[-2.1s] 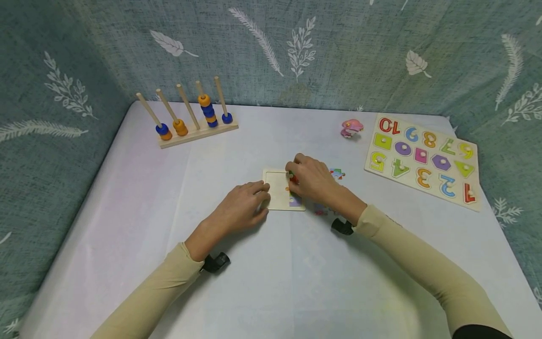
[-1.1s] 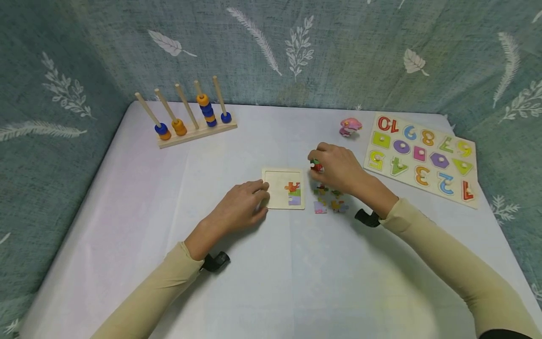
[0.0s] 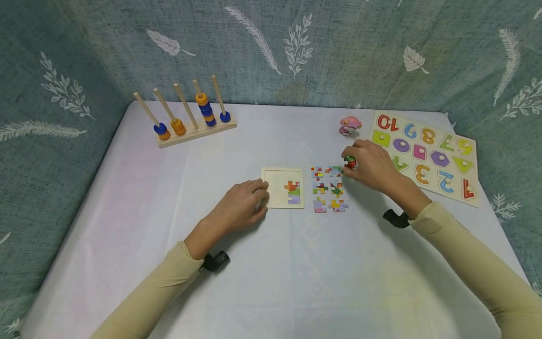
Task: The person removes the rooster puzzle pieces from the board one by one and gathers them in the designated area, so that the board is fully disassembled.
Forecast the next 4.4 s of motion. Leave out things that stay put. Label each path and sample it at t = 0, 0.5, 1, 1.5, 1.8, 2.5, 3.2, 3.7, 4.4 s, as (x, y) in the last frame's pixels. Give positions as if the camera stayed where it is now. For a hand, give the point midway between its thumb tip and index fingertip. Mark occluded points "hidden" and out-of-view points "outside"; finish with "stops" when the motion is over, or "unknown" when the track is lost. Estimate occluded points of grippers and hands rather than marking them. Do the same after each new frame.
right hand: (335, 164) (338, 169) (336, 172) (337, 172) (337, 172) (332, 170) (316, 169) (303, 173) (286, 181)

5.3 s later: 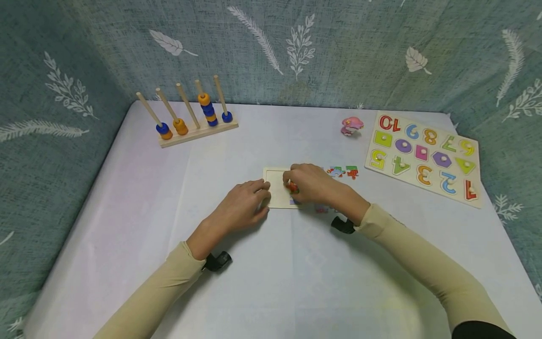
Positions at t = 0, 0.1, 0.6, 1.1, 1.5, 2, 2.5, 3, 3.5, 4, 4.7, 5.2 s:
orange and green puzzle piece: (293, 187) (293, 187) (293, 186) (292, 186) (299, 188) (316, 186) (330, 186) (345, 186) (355, 187) stops
right hand: (282, 191) (282, 191) (283, 192) (282, 190) (288, 190) (305, 188) (319, 189) (332, 188) (343, 189) stops

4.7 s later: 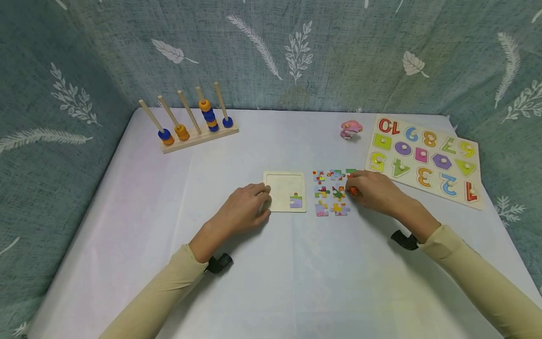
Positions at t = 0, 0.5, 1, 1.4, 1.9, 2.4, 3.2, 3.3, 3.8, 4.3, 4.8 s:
right hand: (342, 194) (341, 192) (325, 189) (317, 191) (307, 193) (297, 194) (286, 203) (286, 203) (284, 203) (285, 202) (289, 202)

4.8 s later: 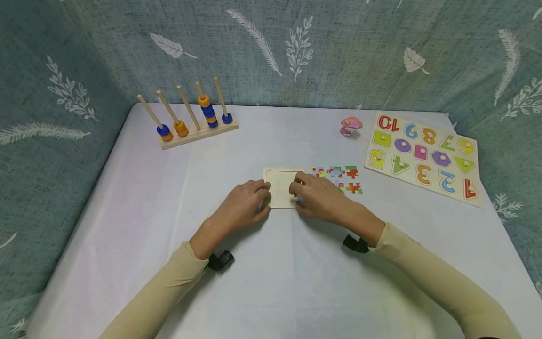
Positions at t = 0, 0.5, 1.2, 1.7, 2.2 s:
purple and green puzzle piece: (300, 200) (321, 197) (350, 197) (360, 201) (360, 203)
right hand: (289, 199) (308, 199) (334, 199) (345, 201) (345, 206)

